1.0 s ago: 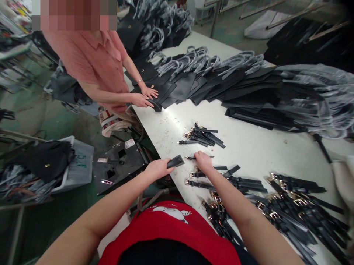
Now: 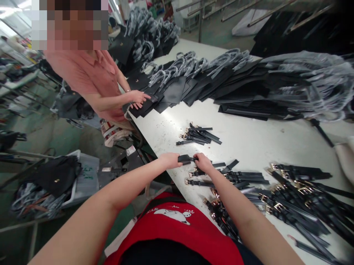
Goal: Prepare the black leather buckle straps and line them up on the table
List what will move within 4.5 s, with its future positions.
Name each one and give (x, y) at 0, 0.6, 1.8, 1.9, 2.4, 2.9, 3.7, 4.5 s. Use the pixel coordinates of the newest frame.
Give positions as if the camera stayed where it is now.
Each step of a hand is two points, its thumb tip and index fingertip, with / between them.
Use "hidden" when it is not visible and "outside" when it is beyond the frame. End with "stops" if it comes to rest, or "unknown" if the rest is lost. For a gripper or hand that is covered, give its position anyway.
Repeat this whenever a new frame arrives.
flat black hand tool: (184, 159) hidden (173, 170) (172, 171) (171, 174) (172, 171) (170, 173) (169, 175)
black leather buckle strap: (198, 159) (198, 159) (196, 160) (195, 160) (195, 160) (195, 161) (194, 164) (193, 165)
right hand: (197, 160)/(195, 157) (198, 161)/(195, 156) (192, 159)/(194, 160) (193, 159)/(194, 159) (195, 161)/(191, 158) (194, 160)/(192, 159) (192, 164)/(190, 164) (194, 165)/(191, 165)

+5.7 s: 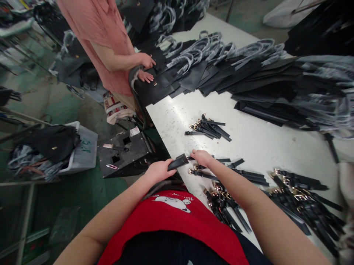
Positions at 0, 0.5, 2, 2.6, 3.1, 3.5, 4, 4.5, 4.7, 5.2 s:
flat black hand tool: (178, 162) (176, 162) (180, 165) (194, 161) (192, 157) (184, 157) (187, 156) (170, 153) (166, 153) (165, 153)
black leather buckle strap: hidden hidden hidden hidden hidden hidden hidden hidden (206, 132) (197, 142)
left hand: (176, 171)/(174, 162) (174, 172)/(172, 163) (178, 174)/(176, 165) (191, 169)/(187, 163) (194, 164)/(187, 159) (186, 163)/(178, 159) (187, 162)/(181, 157) (168, 160)/(166, 154) (164, 160)/(164, 154) (163, 160)/(162, 154)
right hand: (197, 158)/(194, 158) (197, 160)/(196, 157) (197, 162)/(196, 159) (200, 159)/(198, 156) (202, 158)/(199, 154) (201, 158)/(198, 155) (201, 158)/(198, 155) (205, 153)/(203, 151) (205, 135)/(205, 131) (199, 144)/(198, 140)

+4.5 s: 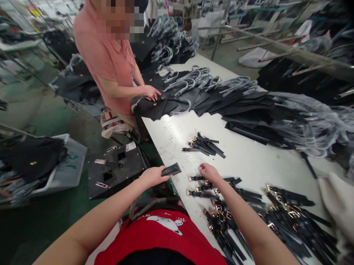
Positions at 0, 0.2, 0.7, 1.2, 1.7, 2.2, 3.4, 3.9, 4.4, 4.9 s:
flat black hand tool: (171, 170) (167, 169) (166, 170) (188, 160) (193, 160) (177, 162) (187, 169) (190, 165) (180, 161) (182, 166)
black leather buckle strap: hidden (203, 149) (194, 158) (198, 163) (199, 163) (196, 164) stops
left hand: (169, 177)/(166, 171) (165, 177)/(164, 171) (164, 178)/(163, 171) (186, 167)/(182, 163) (192, 165)/(186, 161) (176, 167)/(172, 162) (184, 177)/(181, 171) (191, 172)/(186, 167) (180, 166)/(175, 161) (182, 171)/(179, 167)
right hand: (203, 170)/(201, 167) (202, 152)/(202, 148) (197, 160)/(196, 156) (196, 166)/(194, 162) (199, 164)/(195, 161) (197, 164)/(194, 161) (197, 168)/(196, 168) (198, 167)/(197, 168) (199, 165)/(197, 166) (196, 168)/(194, 166)

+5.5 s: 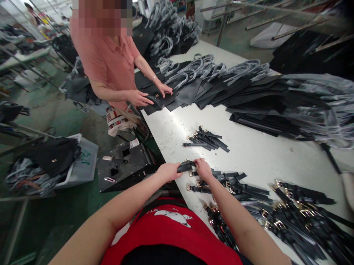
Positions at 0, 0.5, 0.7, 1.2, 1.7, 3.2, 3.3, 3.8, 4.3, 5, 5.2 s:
flat black hand tool: (184, 167) (168, 162) (169, 162) (169, 166) (176, 169) (186, 160) (187, 160) (181, 161) (174, 163) (164, 175) (165, 177)
black leather buckle strap: (196, 163) (199, 170) (199, 170) hidden hidden hidden hidden hidden hidden hidden hidden
black leather buckle strap: (192, 145) (192, 145) (192, 145) (196, 161) (195, 163) (198, 162) (199, 162) (197, 162) (197, 162) (195, 162) (193, 165)
left hand: (182, 174)/(179, 168) (166, 170)/(164, 163) (167, 170)/(166, 162) (167, 175)/(166, 167) (173, 178)/(171, 170) (182, 166)/(180, 160) (184, 166)/(182, 161) (180, 167)/(178, 162) (171, 170)/(169, 163) (161, 185)/(161, 176) (163, 187)/(162, 178)
right hand: (197, 163)/(194, 162) (199, 159)/(197, 159) (191, 147)/(190, 142) (193, 163)/(193, 160) (196, 165)/(196, 161) (200, 164)/(196, 160) (200, 165)/(196, 160) (200, 164)/(196, 160) (199, 164)/(196, 160) (193, 165)/(186, 161) (191, 168)/(188, 162)

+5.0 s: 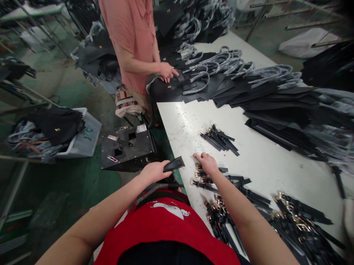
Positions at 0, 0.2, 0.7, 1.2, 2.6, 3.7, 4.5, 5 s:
flat black hand tool: (174, 164) (175, 167) (194, 160) (200, 157) (202, 157) (186, 164) (185, 166) (183, 166)
left hand: (171, 173)/(170, 164) (172, 175)/(171, 167) (190, 168)/(186, 160) (199, 162)/(194, 157) (199, 162)/(194, 157) (184, 172)/(181, 165) (182, 174)/(180, 166) (181, 175)/(178, 166)
right hand: (202, 160)/(195, 155) (200, 163)/(197, 156) (202, 162)/(201, 158) (206, 160)/(204, 158) (206, 160)/(204, 158) (201, 162)/(200, 161) (201, 159)/(199, 160) (203, 161)/(202, 161)

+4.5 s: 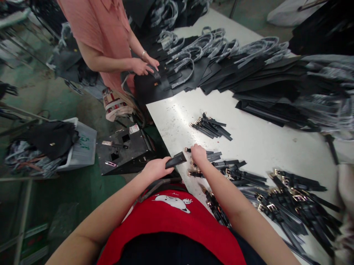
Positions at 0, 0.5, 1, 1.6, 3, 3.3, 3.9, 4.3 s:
flat black hand tool: (176, 160) (174, 160) (177, 161) (180, 160) (184, 149) (181, 155) (195, 149) (198, 149)
black leather buckle strap: (195, 151) (195, 151) (195, 151) (196, 151) (199, 150) (198, 151) (201, 150) (202, 149)
left hand: (173, 169)/(171, 161) (172, 169)/(170, 161) (174, 171)/(172, 162) (178, 169)/(175, 160) (183, 154)/(178, 150) (178, 163)/(175, 156) (192, 154)/(188, 150) (194, 153)/(190, 149)
right hand: (194, 150)/(192, 151) (196, 151)/(195, 152) (195, 150)/(194, 151) (194, 150)/(194, 152) (199, 151)/(199, 150) (199, 154)/(198, 152) (200, 151)/(198, 148) (200, 150)/(199, 148)

